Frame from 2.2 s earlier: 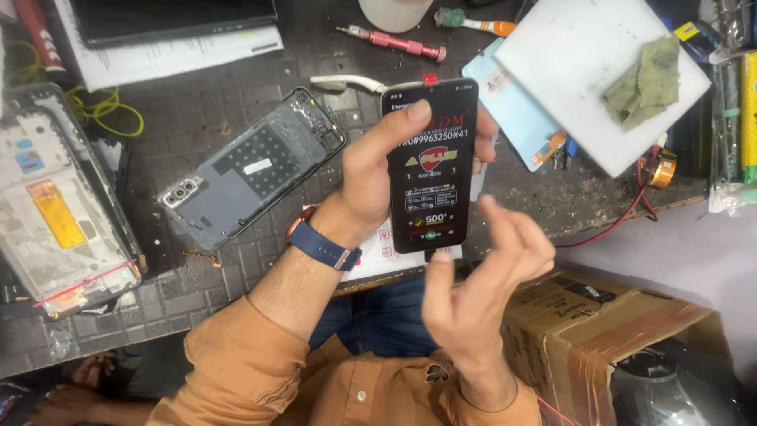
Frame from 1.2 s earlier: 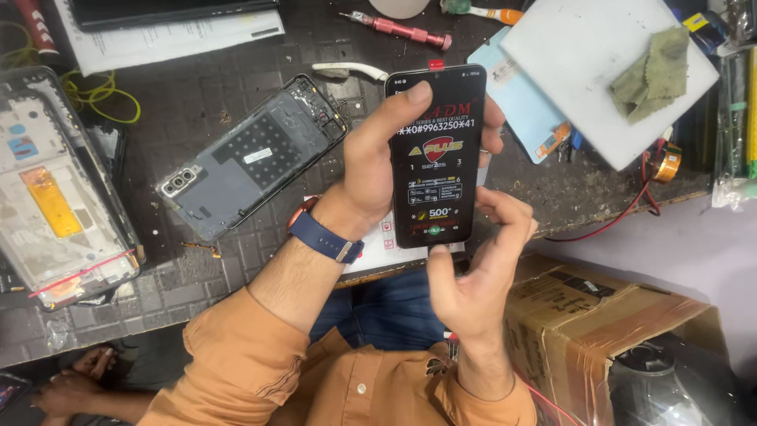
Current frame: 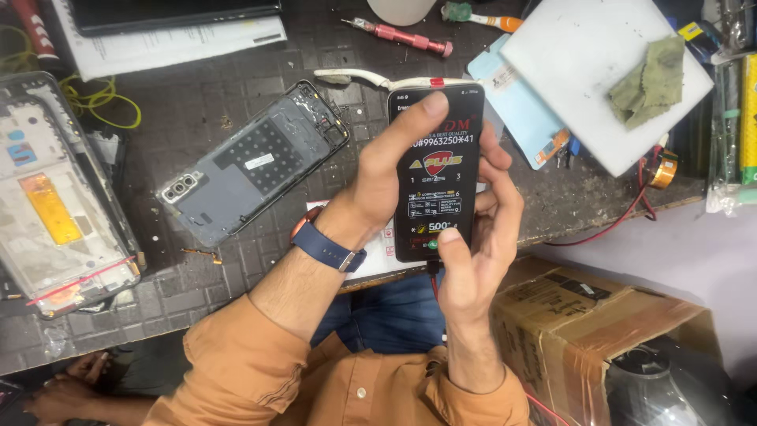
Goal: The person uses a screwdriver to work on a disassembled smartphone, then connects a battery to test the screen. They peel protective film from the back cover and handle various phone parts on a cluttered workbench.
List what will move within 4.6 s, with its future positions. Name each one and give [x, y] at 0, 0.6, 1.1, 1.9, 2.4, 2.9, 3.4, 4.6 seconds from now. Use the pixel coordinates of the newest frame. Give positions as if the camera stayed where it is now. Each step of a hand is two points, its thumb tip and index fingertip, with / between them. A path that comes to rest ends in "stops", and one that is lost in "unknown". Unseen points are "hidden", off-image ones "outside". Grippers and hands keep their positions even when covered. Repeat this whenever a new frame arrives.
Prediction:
smartphone with open back: [435, 173] [446, 175] [448, 175] [449, 177] [466, 186] [468, 190] [466, 189] [446, 224]
left hand: [432, 100]/[492, 142] [427, 92]/[509, 135] [430, 99]/[505, 135] [444, 91]/[480, 127] [462, 113]/[488, 149] [472, 115]/[486, 159] [462, 116]/[474, 170] [378, 202]/[447, 195]
right hand: [445, 231]/[484, 169] [455, 238]/[496, 163] [457, 244]/[500, 163] [498, 195]/[441, 175] [517, 177]/[419, 190] [520, 187]/[424, 193] [516, 187]/[416, 198] [422, 284]/[489, 227]

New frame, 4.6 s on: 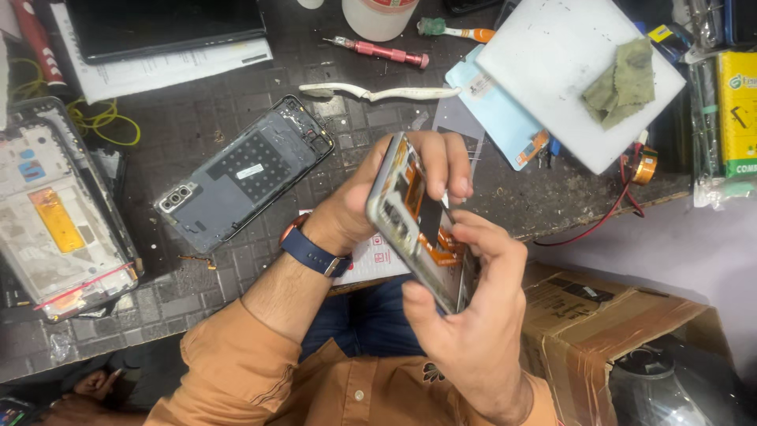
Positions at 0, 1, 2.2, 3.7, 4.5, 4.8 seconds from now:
smartphone with open back: [423, 225] [435, 199] [422, 183] [400, 158] [412, 159] [423, 169]
red charging cable: [442, 314] hidden hidden [457, 273] [463, 269] hidden
left hand: [352, 206]/[423, 198] [458, 175]/[457, 154] [433, 134]/[440, 130] [388, 104]/[408, 91] [393, 109]/[419, 106] [411, 121]/[427, 114]
right hand: [405, 284]/[468, 227] [444, 237]/[486, 207] [444, 203]/[472, 175] [434, 247]/[461, 239] [447, 246]/[477, 235] [416, 251]/[485, 185]

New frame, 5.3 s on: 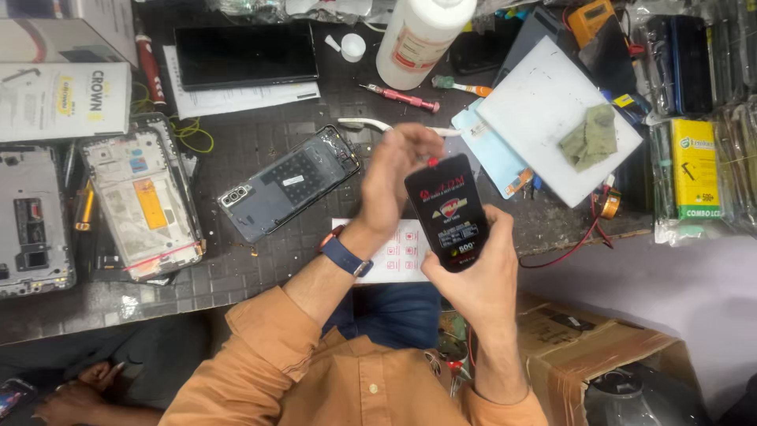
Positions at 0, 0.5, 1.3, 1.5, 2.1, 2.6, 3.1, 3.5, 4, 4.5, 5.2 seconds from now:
smartphone with open back: [450, 213] [424, 240] [401, 217] [383, 234] [388, 232] [382, 232] [380, 235] [381, 238] [389, 228] stops
gray phone back cover: [289, 185] [289, 185] [289, 185] [289, 185] [289, 185] [289, 185] [289, 185] [280, 186] [255, 168] [429, 245] [444, 261]
left hand: [389, 135]/[428, 140] [353, 205]/[354, 187] [374, 267]/[334, 202] [366, 269]/[335, 197] [368, 272]/[343, 203] [363, 272]/[338, 206] [287, 221]/[237, 170] [274, 221]/[236, 169] [231, 198]/[208, 176] [388, 253]/[383, 243] [404, 272]/[400, 266]
right hand: [429, 251]/[479, 209] [436, 251]/[466, 235] [427, 239]/[417, 228] [414, 249]/[396, 237] [412, 264]/[409, 230] [410, 264]/[420, 211] [413, 266]/[419, 216] [413, 268]/[419, 217] [424, 262]/[451, 213] [435, 277]/[437, 265] [467, 274]/[464, 271]

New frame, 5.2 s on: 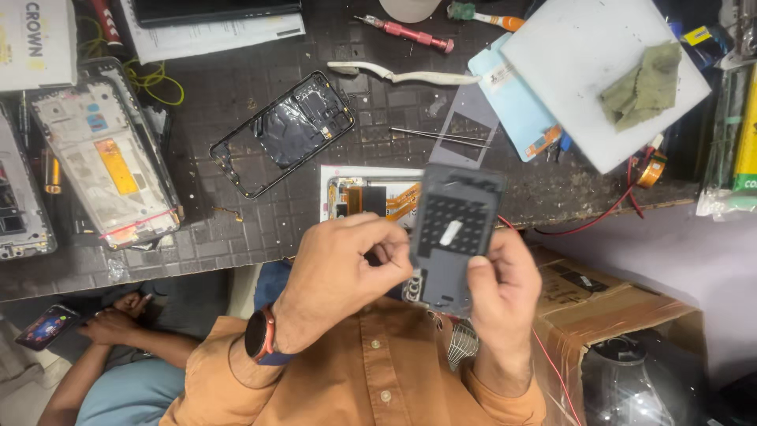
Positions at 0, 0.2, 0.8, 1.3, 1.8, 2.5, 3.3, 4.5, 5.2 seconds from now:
gray phone back cover: [452, 240] [492, 227] [497, 260] [522, 251] [508, 238] [471, 248] [447, 252] [427, 337] [511, 309]
left hand: [404, 252]/[401, 245] [413, 248]/[411, 236] [422, 275]/[424, 280] [390, 243]/[381, 248] [382, 280]/[372, 286] [410, 269]/[403, 262] [401, 279]/[381, 280] [490, 208]/[469, 219] [490, 200]/[476, 206]
right hand: [477, 255]/[474, 252] [502, 255]/[506, 249] [485, 291]/[506, 277] [516, 277]/[531, 253] [518, 263]/[520, 237] [480, 273]/[484, 266] [462, 270]/[464, 273] [448, 334]/[422, 278] [518, 317]/[490, 295]

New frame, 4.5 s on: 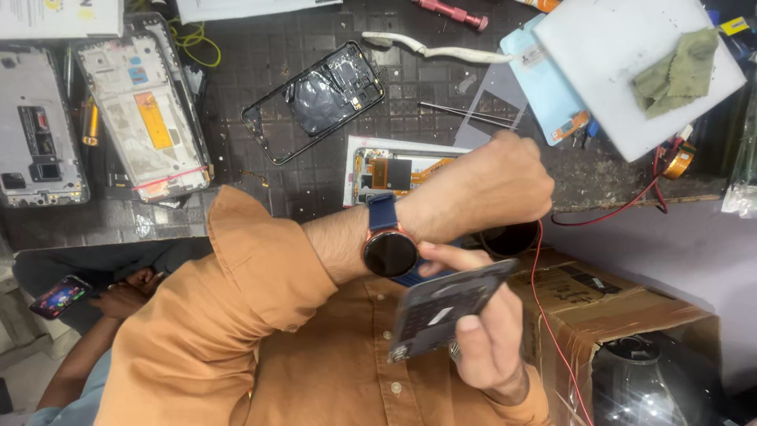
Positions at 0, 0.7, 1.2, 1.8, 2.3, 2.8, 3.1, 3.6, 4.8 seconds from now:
gray phone back cover: [447, 310] [533, 289] [479, 250] [458, 260] [439, 262] [441, 258] [433, 245] [436, 243] [440, 229]
left hand: [513, 190]/[492, 200] [515, 180]/[500, 186] [451, 211]/[444, 196] [422, 210]/[412, 207] [405, 225]/[387, 220] [403, 235]/[393, 214] [435, 249]/[438, 226] [438, 249]/[433, 228] [441, 246]/[431, 238]
right hand: [469, 308]/[443, 254] [541, 297]/[510, 275] [498, 265]/[491, 223] [484, 276]/[471, 242] [468, 283]/[466, 266] [475, 276]/[455, 244] [463, 255]/[458, 241] [466, 244]/[472, 233] [464, 219]/[479, 204]

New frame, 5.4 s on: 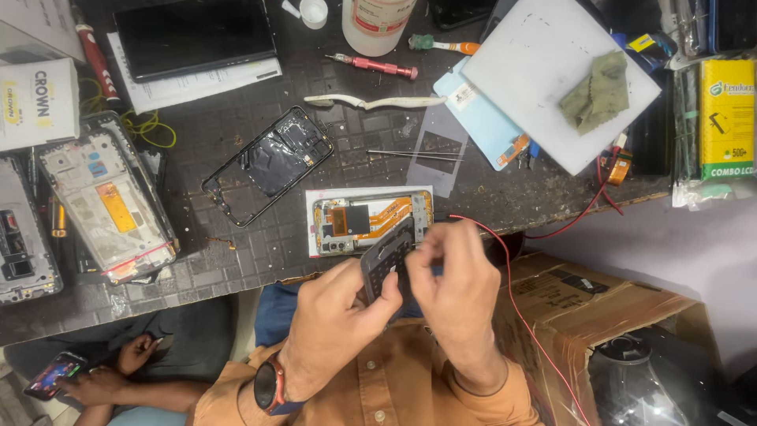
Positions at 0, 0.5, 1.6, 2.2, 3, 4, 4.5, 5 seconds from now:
gray phone back cover: [389, 267] [386, 272] [387, 270] [389, 269] [386, 270] [372, 264] [363, 262] [359, 259]
left hand: [395, 281]/[380, 275] [391, 281]/[384, 265] [390, 284]/[377, 273] [392, 286]/[382, 276] [390, 283]/[375, 281] [374, 269]/[364, 255] [368, 266]/[358, 254] [366, 266]/[351, 251]
right hand: [428, 246]/[434, 242] [425, 254]/[438, 236] [439, 242]/[441, 231] [414, 247]/[416, 239] [438, 238]/[445, 228] [452, 258]/[448, 258] [418, 281]/[419, 271] [417, 281]/[419, 271]

